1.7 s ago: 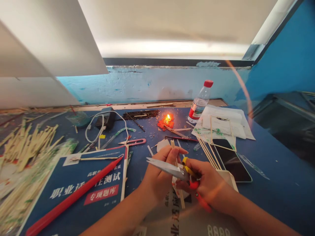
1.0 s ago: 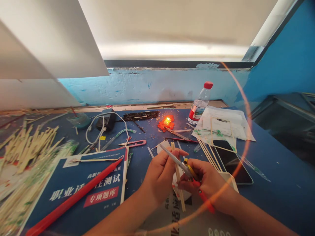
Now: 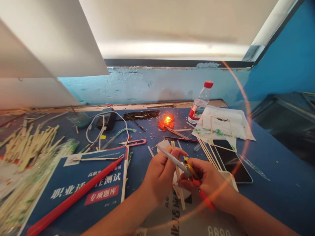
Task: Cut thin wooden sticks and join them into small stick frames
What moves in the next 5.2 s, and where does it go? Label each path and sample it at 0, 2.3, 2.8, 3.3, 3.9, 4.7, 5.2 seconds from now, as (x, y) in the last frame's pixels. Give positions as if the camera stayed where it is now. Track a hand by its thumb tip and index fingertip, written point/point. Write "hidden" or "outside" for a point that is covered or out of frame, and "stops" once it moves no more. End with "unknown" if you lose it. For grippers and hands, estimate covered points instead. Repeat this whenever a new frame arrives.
red and yellow handled scissors: (190, 175) hidden hidden (207, 187) (209, 187) (211, 189) (212, 191)
thin wooden stick: (179, 180) (181, 188) (183, 181) (182, 180) (186, 183) (191, 185) (197, 190)
left hand: (178, 151)/(186, 159) (182, 153)/(185, 173) (186, 155)/(189, 163) (186, 154)/(190, 165) (191, 158)/(194, 169) (196, 164)/(200, 173) (203, 169)/(204, 181)

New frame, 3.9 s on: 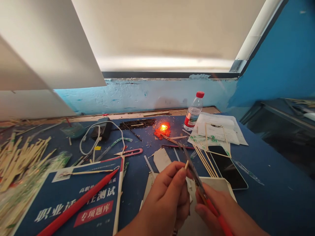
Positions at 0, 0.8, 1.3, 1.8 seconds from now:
thin wooden stick: (181, 193) (187, 194) (191, 200) (187, 196)
left hand: (186, 167)/(189, 178) (191, 172)/(195, 182) (196, 177)/(199, 190) (195, 173)/(196, 186)
right hand: (190, 209)/(199, 213) (191, 200)/(194, 206) (193, 203)/(193, 207) (194, 202)/(191, 201)

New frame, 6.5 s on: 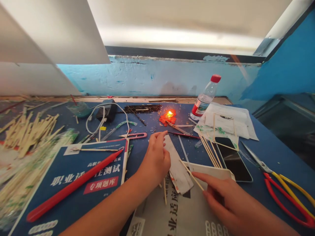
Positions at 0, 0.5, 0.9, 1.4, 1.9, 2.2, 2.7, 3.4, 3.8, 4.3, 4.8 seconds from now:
thin wooden stick: (164, 180) (163, 153) stops
thin wooden stick: (203, 189) (211, 194) (225, 205) (218, 183) (227, 190) (205, 168) (195, 156) (210, 168) (219, 171) (217, 171) (209, 168)
left hand: (165, 151)/(168, 134) (181, 173)/(176, 158) (181, 177)/(177, 162) (181, 177)/(176, 162) (180, 177)/(176, 162) (181, 177)/(177, 161) (180, 177)/(178, 162) (179, 177)/(177, 161) (183, 179)/(178, 164) (180, 177)/(177, 161) (180, 175)/(176, 162)
right hand: (205, 193)/(189, 175) (199, 193)/(182, 186) (190, 177)/(176, 175) (190, 171)/(183, 177) (197, 178)/(188, 182) (182, 156)/(174, 156) (177, 150)/(171, 150) (182, 158)/(174, 158) (194, 160)/(181, 160) (191, 155)/(180, 152) (181, 159)/(178, 167)

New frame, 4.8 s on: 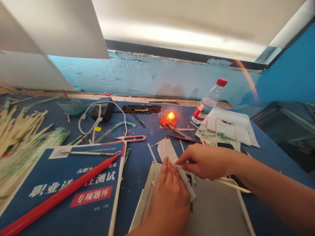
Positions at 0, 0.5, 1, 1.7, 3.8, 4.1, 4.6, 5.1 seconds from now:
thin wooden stick: (164, 157) (171, 188) (188, 187) hidden hidden (197, 169) (203, 187) (186, 184)
thin wooden stick: (216, 179) (210, 196) (209, 196) (209, 196) (209, 196) (209, 196) (209, 196) (209, 187)
left hand: (182, 185)/(178, 169) (170, 159)/(168, 153) (178, 156)/(177, 148) (192, 191)/(188, 169) (188, 194)/(186, 172) (189, 176)/(188, 172) (189, 154)/(190, 167) (186, 148)/(187, 155)
right hand: (185, 167)/(181, 175) (203, 174)/(195, 159) (179, 153)/(170, 147) (186, 156)/(176, 153) unknown

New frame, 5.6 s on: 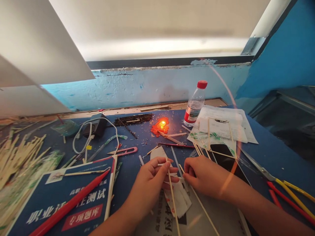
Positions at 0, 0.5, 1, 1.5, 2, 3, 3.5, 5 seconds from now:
thin wooden stick: (173, 198) (175, 202) (179, 203) (180, 204) (181, 207) (180, 208) (180, 210) (176, 212)
thin wooden stick: (198, 199) (193, 199) (183, 204) (182, 204) (183, 207) (182, 208) (182, 209) (182, 212)
right hand: (187, 176)/(189, 179) (177, 172)/(180, 175) (170, 174)/(172, 181) (168, 174)/(173, 180) (169, 175)/(173, 182) (170, 178)/(177, 187) (170, 178)/(178, 187) (169, 179)/(173, 188)

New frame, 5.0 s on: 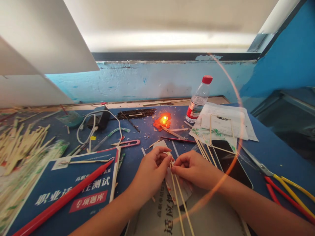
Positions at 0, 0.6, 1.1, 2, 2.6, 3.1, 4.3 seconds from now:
thin wooden stick: (177, 200) (179, 198) (192, 200) stops
thin wooden stick: (183, 200) (181, 197) (195, 200) stops
thin stick with blackened tip: (86, 162) (86, 162) (86, 162) (145, 155) (186, 151) (180, 159) (182, 151)
long red candle: (67, 197) (67, 197) (67, 197) (67, 197) (67, 197) (67, 197) (78, 184)
left hand: (174, 156)/(173, 153) (168, 162)/(172, 154) (176, 168)/(178, 162) (81, 161)/(79, 165) (191, 163)/(186, 163) (184, 160)/(185, 165) (110, 159)/(113, 151)
right hand: (171, 169)/(175, 178) (173, 167)/(179, 174) (175, 161)/(181, 169) (174, 164)/(182, 171) (184, 141)/(179, 148) (179, 151)/(173, 154) (183, 155)/(183, 157)

